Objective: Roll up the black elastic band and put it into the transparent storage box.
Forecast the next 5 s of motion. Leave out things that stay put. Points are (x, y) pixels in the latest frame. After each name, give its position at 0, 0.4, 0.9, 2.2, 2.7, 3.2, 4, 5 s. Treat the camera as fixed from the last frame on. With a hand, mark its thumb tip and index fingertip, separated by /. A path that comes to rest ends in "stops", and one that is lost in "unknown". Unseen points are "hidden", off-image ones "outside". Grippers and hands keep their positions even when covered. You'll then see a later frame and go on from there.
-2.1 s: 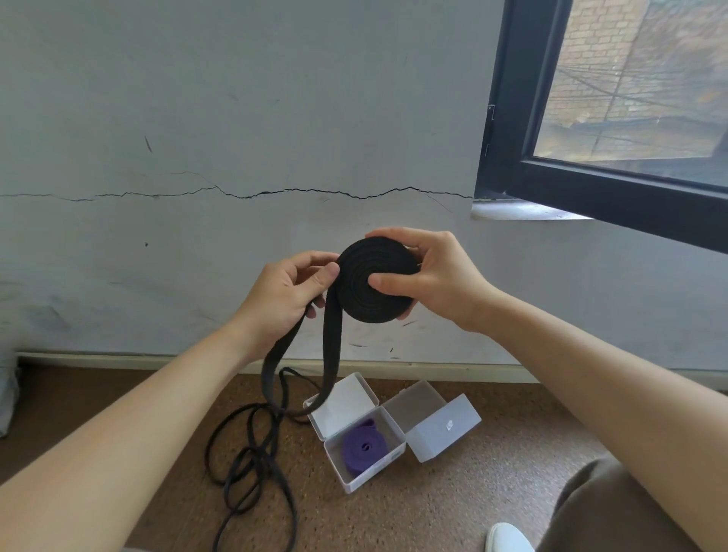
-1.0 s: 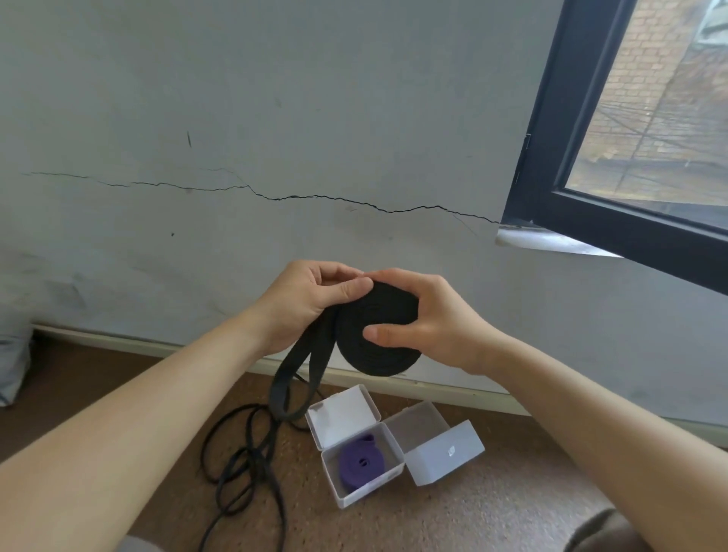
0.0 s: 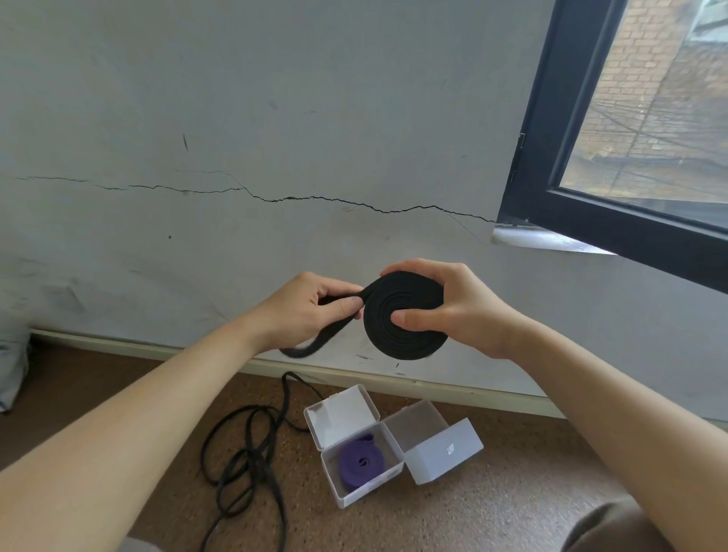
wide black elastic band: (402, 315) (400, 307) (387, 298) (379, 329) (386, 352) (382, 357) (397, 329) (397, 324)
left hand: (358, 302)/(376, 297) (360, 290)/(381, 307) (355, 280)/(379, 273) (358, 294)/(365, 325) (368, 310)/(376, 327) (366, 305)/(361, 316) (335, 288)/(337, 301) (346, 310)/(351, 302)
right hand: (394, 314)/(384, 275) (394, 306)/(391, 260) (381, 298)/(392, 258) (368, 331)/(367, 281) (370, 354)/(349, 290) (368, 357)/(345, 297) (384, 325)/(377, 283) (385, 318)/(384, 278)

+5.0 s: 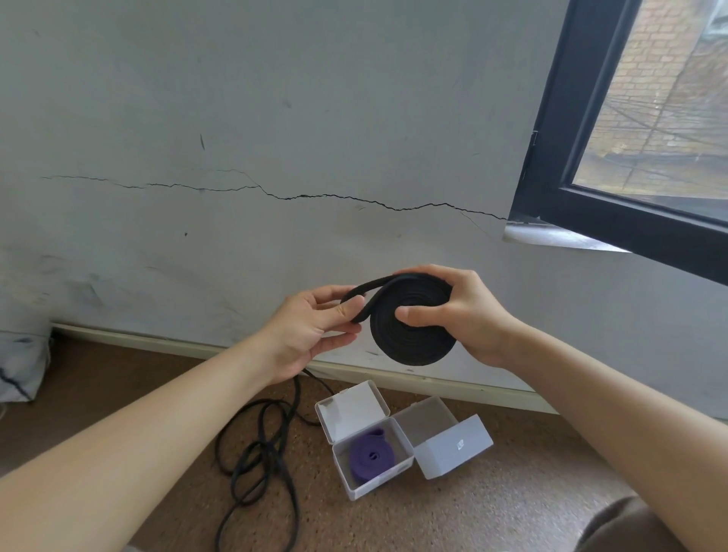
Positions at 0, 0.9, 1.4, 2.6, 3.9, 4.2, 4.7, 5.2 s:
wide black elastic band: (411, 319) (410, 326) (410, 310) (427, 358) (423, 459) (419, 543) outside outside
transparent storage box: (444, 439) (444, 439) (444, 439) (444, 439) (437, 498) (399, 539) (405, 551) (405, 551)
left hand: (362, 305)/(365, 297) (368, 304)/(386, 331) (364, 291)/(360, 287) (404, 352)/(405, 335) (405, 461)/(407, 448) (399, 539)/(401, 522) outside outside
right hand: (399, 313)/(398, 274) (396, 322)/(388, 284) (398, 304)/(401, 267) (473, 366)/(471, 373) (478, 511)/(474, 509) outside outside/(432, 547) outside

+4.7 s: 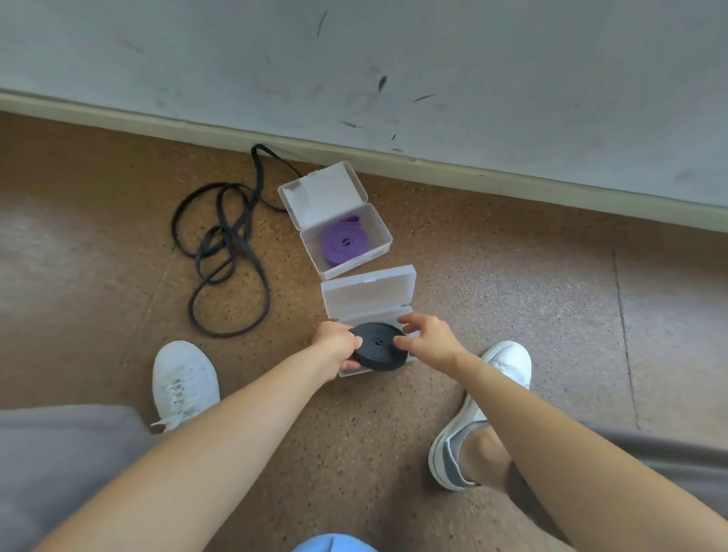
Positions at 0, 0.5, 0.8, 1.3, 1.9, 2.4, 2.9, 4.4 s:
wide black elastic band: (378, 345) (374, 343) (375, 341) (373, 339) (372, 334) (371, 334) (371, 332) (394, 285)
left hand: (359, 344)/(356, 330) (354, 348)/(344, 330) (363, 343)/(352, 330) (371, 358)/(357, 331) (367, 346)/(355, 323) (374, 362)/(357, 328) (361, 348)/(351, 325) (317, 328)/(324, 325)
right hand: (394, 337)/(398, 319) (398, 352)/(393, 331) (390, 361)/(388, 339) (393, 361)/(384, 353) (389, 358)/(387, 352) (380, 358)/(392, 344) (394, 375)/(404, 357) (418, 330)/(418, 319)

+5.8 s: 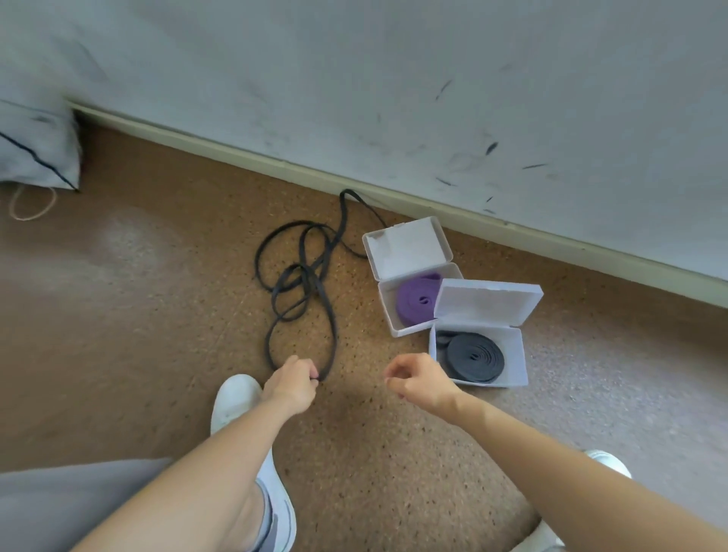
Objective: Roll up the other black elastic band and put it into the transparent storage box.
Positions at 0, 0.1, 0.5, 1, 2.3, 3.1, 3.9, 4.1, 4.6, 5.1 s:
thin black elastic band: (309, 275) (309, 277) (331, 278) (349, 189) outside outside outside outside hidden hidden
left hand: (315, 376)/(317, 373) (329, 377)/(330, 374) (336, 260)/(332, 262) unknown
right hand: (389, 382)/(384, 383) (379, 380)/(374, 363) (306, 342)/(329, 273) (302, 247)/(318, 204) unknown

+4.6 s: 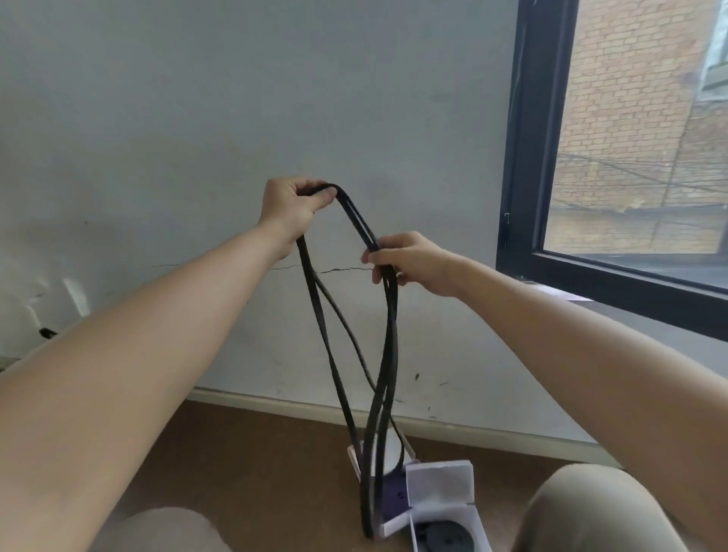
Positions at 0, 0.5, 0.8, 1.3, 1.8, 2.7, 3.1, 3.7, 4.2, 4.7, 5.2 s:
thin black elastic band: (358, 225) (332, 236) (317, 261) (299, 281) (272, 292) (354, 364) (364, 367) (349, 359) (329, 325) (335, 336) (347, 309)
left hand: (334, 195)/(330, 190) (302, 211)/(300, 210) (280, 227)/(279, 226) (248, 255)/(247, 254) (231, 288)/(230, 288) (372, 311)/(376, 314) (361, 293)/(379, 298) (357, 309)/(373, 329) (322, 322)/(328, 339) (378, 271)/(374, 288) (351, 315)/(358, 334)
right hand: (370, 262)/(366, 264) (401, 356)/(400, 357) (429, 385)/(425, 381) (462, 353)/(474, 365) (489, 300)/(495, 313) (388, 245)/(384, 244) (376, 235)/(378, 233) (385, 162)/(387, 165) (486, 240)/(481, 234) (371, 301)/(365, 298) (382, 218)/(384, 219)

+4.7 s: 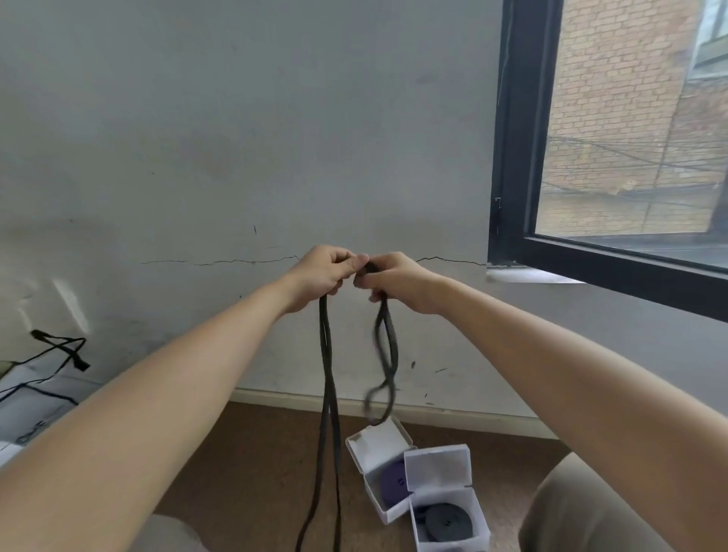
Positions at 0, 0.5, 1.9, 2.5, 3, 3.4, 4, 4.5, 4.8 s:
thin black elastic band: (325, 324) (336, 297) (311, 257) (336, 271) (350, 238) (373, 219) (403, 214) (443, 239) (462, 239)
left hand: (366, 257)/(363, 275) (341, 303)/(349, 321) (290, 238)/(299, 255) (334, 266)/(340, 273) (344, 291)/(360, 288) (363, 346)/(380, 344) (330, 453)/(340, 457) (299, 443)/(300, 442) (270, 403)/(277, 400)
right hand: (360, 288)/(354, 285) (369, 203)/(370, 204) (413, 350)/(402, 342) (342, 252)/(350, 266) (353, 224)/(363, 234) (375, 200)/(388, 214) (410, 196)/(417, 211) (457, 216)/(461, 231) (475, 220)/(476, 233)

